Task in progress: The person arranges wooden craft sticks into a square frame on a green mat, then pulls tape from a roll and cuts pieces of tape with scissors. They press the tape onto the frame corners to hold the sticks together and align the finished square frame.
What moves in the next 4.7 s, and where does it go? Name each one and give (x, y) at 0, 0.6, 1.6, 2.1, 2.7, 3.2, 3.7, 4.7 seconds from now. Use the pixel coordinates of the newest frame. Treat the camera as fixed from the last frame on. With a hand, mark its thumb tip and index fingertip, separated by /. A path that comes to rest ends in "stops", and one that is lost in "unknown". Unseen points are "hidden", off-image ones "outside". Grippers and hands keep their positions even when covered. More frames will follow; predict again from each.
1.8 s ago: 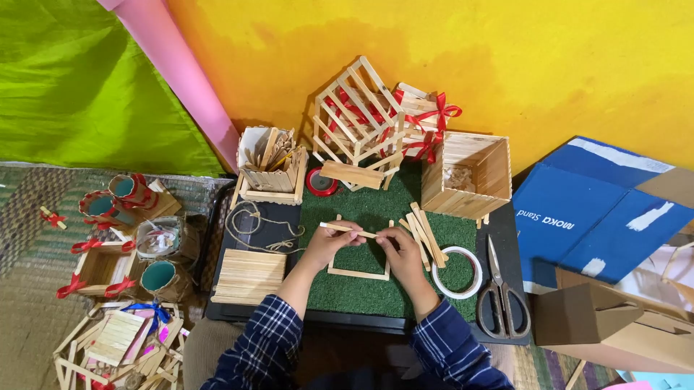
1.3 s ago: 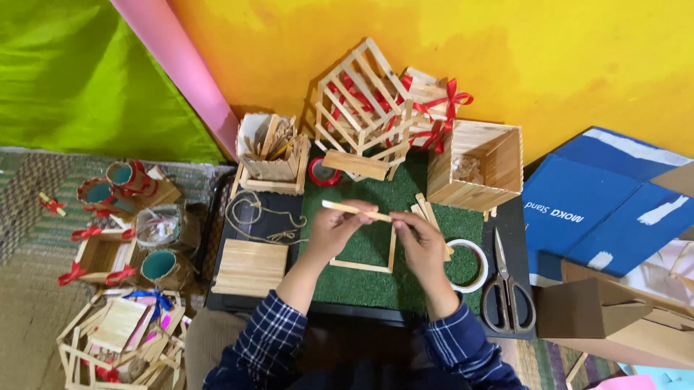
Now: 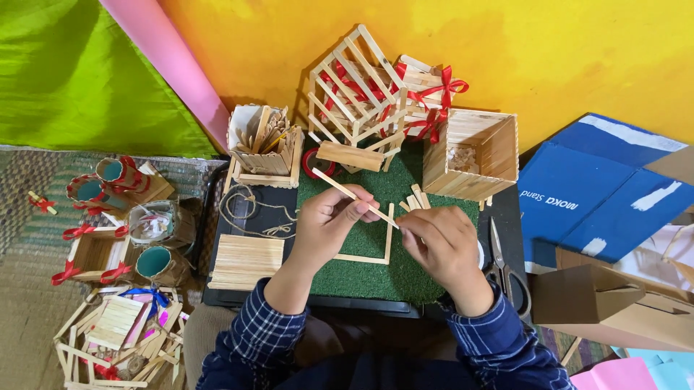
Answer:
wooden craft stick with taped ends: (356, 198) (361, 204) (355, 222) (347, 202) stops
left hand: (366, 203)/(371, 199) (371, 212)/(378, 200) (376, 227)/(376, 221) (362, 203)/(361, 201) (360, 202)/(359, 198) (362, 204)/(363, 202) stops
right hand: (406, 224)/(400, 219) (407, 230)/(402, 232) (398, 216)/(395, 227) (384, 203)/(383, 198) (383, 201)/(379, 198) (382, 203)/(381, 198) (383, 204)/(381, 200) (383, 210)/(380, 208)

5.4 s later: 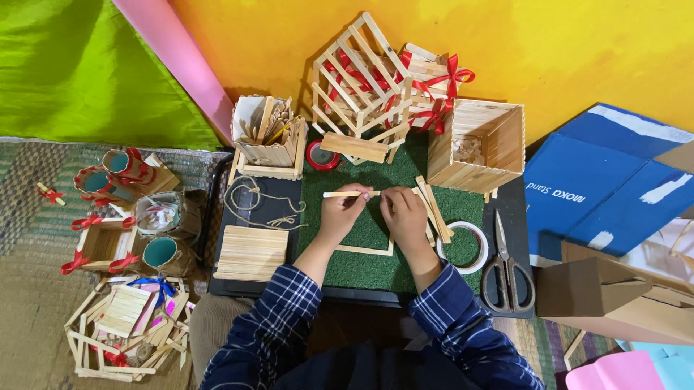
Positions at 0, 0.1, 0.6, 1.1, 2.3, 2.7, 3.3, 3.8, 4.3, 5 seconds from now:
wooden craft stick with taped ends: (352, 194) (352, 194) (350, 189) (359, 192) (380, 215) stops
left hand: (367, 196)/(366, 191) (367, 197)/(367, 192) (362, 191)/(362, 187) (368, 197)/(367, 177) (380, 223)/(387, 221) (379, 215)/(385, 202) stops
right hand: (386, 195)/(385, 193) (386, 195)/(384, 194) (385, 200)/(383, 200) (488, 150)/(492, 150) (385, 192)/(388, 177) (384, 192)/(386, 186) (386, 194)/(388, 186) (383, 194)/(386, 187) (383, 195)/(386, 185) (384, 199)/(385, 193)

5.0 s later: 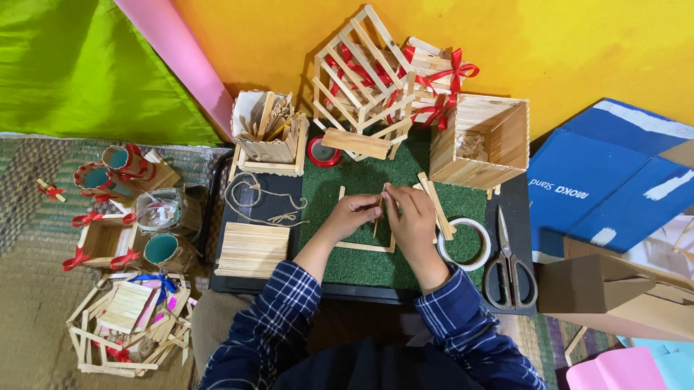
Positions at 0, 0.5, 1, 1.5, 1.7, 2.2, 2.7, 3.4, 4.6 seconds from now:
wooden craft stick with taped ends: (378, 211) (376, 204) (376, 203) (378, 201) (381, 199) (387, 180) (384, 180) (346, 176) (356, 177)
left hand: (381, 212)/(383, 199) (370, 196)/(381, 187) (369, 199)/(381, 193) (373, 201)/(380, 195) (379, 201)/(386, 192) (373, 201)/(381, 191) (376, 212)/(381, 188) (366, 189)/(366, 178) (368, 194)/(369, 177)
right hand: (386, 193)/(388, 186) (377, 204)/(372, 197) (374, 207)/(370, 200) (376, 208)/(372, 207) (381, 201)/(377, 200) (373, 210)/(371, 210) (372, 224)/(370, 221) (380, 199)/(374, 193) (379, 202)/(375, 199)

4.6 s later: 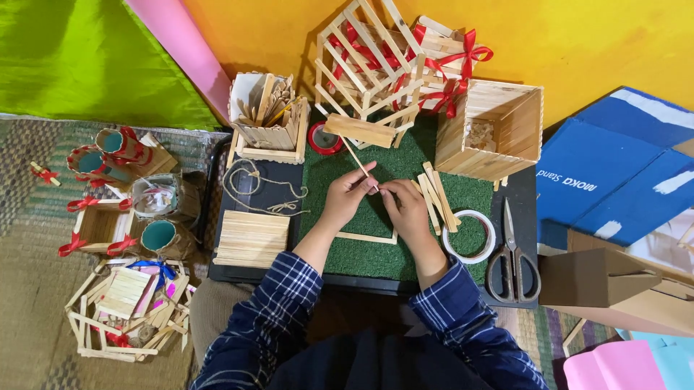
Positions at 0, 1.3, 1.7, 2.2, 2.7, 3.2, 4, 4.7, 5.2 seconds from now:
wooden craft stick with taped ends: (360, 164) (362, 165) (362, 166) (364, 166) (362, 165) (358, 173) (353, 174) (353, 174) (354, 184)
left hand: (373, 182)/(374, 164) (374, 184)/(377, 164) (372, 182)/(373, 164) (375, 184)/(378, 166) (375, 185)/(378, 167) (375, 185)/(378, 178) (374, 184)/(377, 176) (373, 189)/(376, 183) (377, 192)/(378, 186)

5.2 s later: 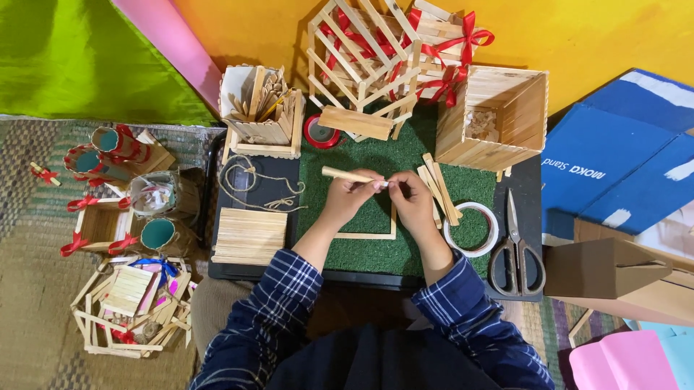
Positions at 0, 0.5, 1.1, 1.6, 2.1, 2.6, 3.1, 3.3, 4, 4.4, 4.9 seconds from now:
wooden craft stick with taped ends: (355, 178) (366, 195) (373, 200) (373, 200) (373, 201) (381, 205) (375, 203) (374, 200) (369, 194) (362, 188) (371, 194)
left hand: (378, 186)/(380, 179) (381, 185)/(390, 173) (383, 188)/(393, 173) (383, 189)/(390, 174) (383, 188)/(391, 172) (392, 196)/(398, 173) (385, 195)/(395, 173) (381, 192)/(391, 169) (375, 187)/(383, 165) (367, 180)/(377, 160) (376, 187)/(387, 170)
right hand: (390, 184)/(388, 183) (393, 181)/(389, 174) (395, 178)/(391, 170) (394, 178)/(389, 168) (394, 179)/(395, 169) (395, 178)/(394, 177) (400, 177)/(398, 175) (399, 177)/(395, 173) (390, 179)/(386, 170) (388, 181)/(382, 172) (392, 175)/(391, 172)

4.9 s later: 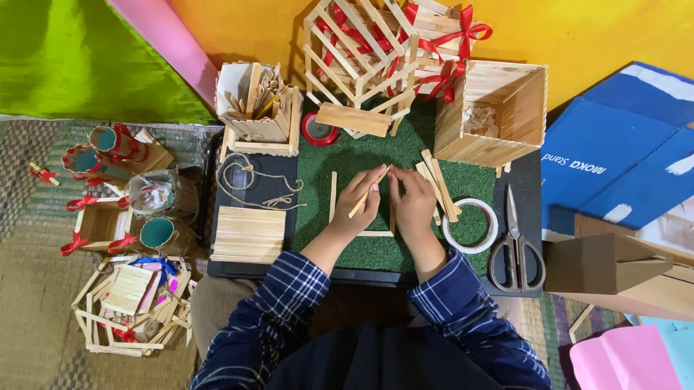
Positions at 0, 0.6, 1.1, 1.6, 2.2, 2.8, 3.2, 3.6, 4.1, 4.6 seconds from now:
wooden craft stick with taped ends: (370, 192) (370, 193) (366, 189) (368, 189) (363, 183) (358, 174) (364, 172) (364, 173) (379, 182) (399, 180)
left hand: (375, 184)/(386, 167) (374, 185)/(387, 170) (371, 182)/(383, 165) (373, 182)/(384, 165) (372, 179)/(385, 171) (360, 169)/(366, 170) (369, 171)/(376, 170) (369, 172)/(376, 170) (386, 186)/(382, 177) (348, 163)/(346, 157)
right hand: (392, 173)/(390, 169) (392, 173)/(391, 174) (391, 175)/(388, 170) (392, 177)/(386, 174) (402, 182)/(399, 181) (509, 141)/(511, 142) (517, 126)/(517, 120) (518, 121)/(521, 125) (414, 182)/(408, 175) (404, 196)/(405, 187)

